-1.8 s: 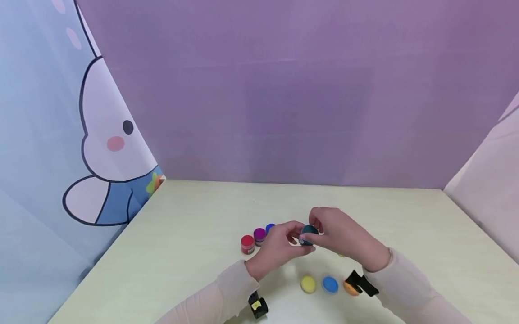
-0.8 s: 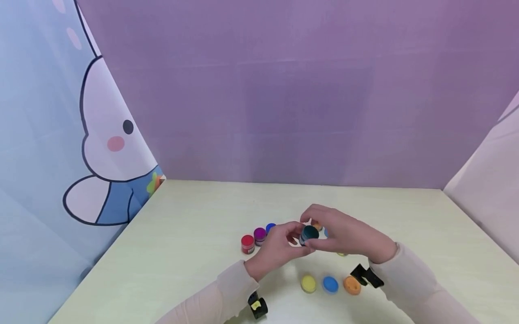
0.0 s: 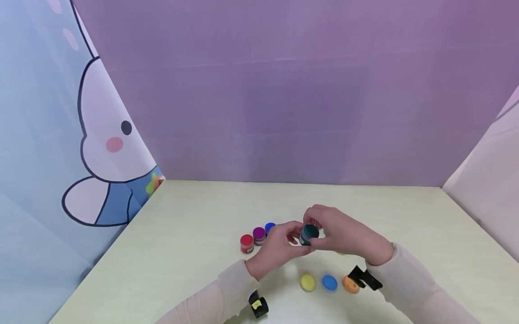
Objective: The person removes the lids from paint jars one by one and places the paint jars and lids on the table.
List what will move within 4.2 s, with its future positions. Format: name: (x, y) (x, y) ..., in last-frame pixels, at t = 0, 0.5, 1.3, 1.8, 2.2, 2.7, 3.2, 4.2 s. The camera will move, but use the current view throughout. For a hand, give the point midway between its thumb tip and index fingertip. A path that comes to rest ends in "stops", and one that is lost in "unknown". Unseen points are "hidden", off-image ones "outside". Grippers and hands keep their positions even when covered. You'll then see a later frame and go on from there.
dark green paint jar: (306, 239) (305, 239) (301, 235) (300, 236) (300, 235) (301, 236) (302, 237) (299, 230)
dark green lid: (311, 231) (314, 231) (345, 250) (367, 274) (368, 279) stops
right hand: (307, 237) (312, 235) (339, 255) (362, 277) (365, 283) (358, 269) (311, 236) (299, 232)

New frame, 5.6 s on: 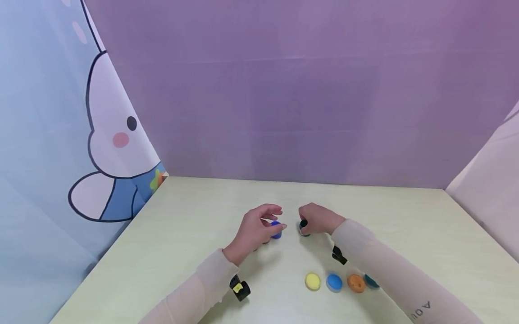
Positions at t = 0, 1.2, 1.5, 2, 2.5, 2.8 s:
dark blue paint jar: (277, 235) (277, 235) (277, 235) (277, 235) (284, 231) (297, 227)
dark blue lid: (276, 225) (276, 225) (276, 225) (279, 226) (287, 222) (300, 219)
left hand: (283, 218) (279, 221) (279, 225) (279, 229) (286, 226) (299, 224)
right hand: (301, 228) (314, 221) (309, 226) (307, 227) (307, 231) (303, 227)

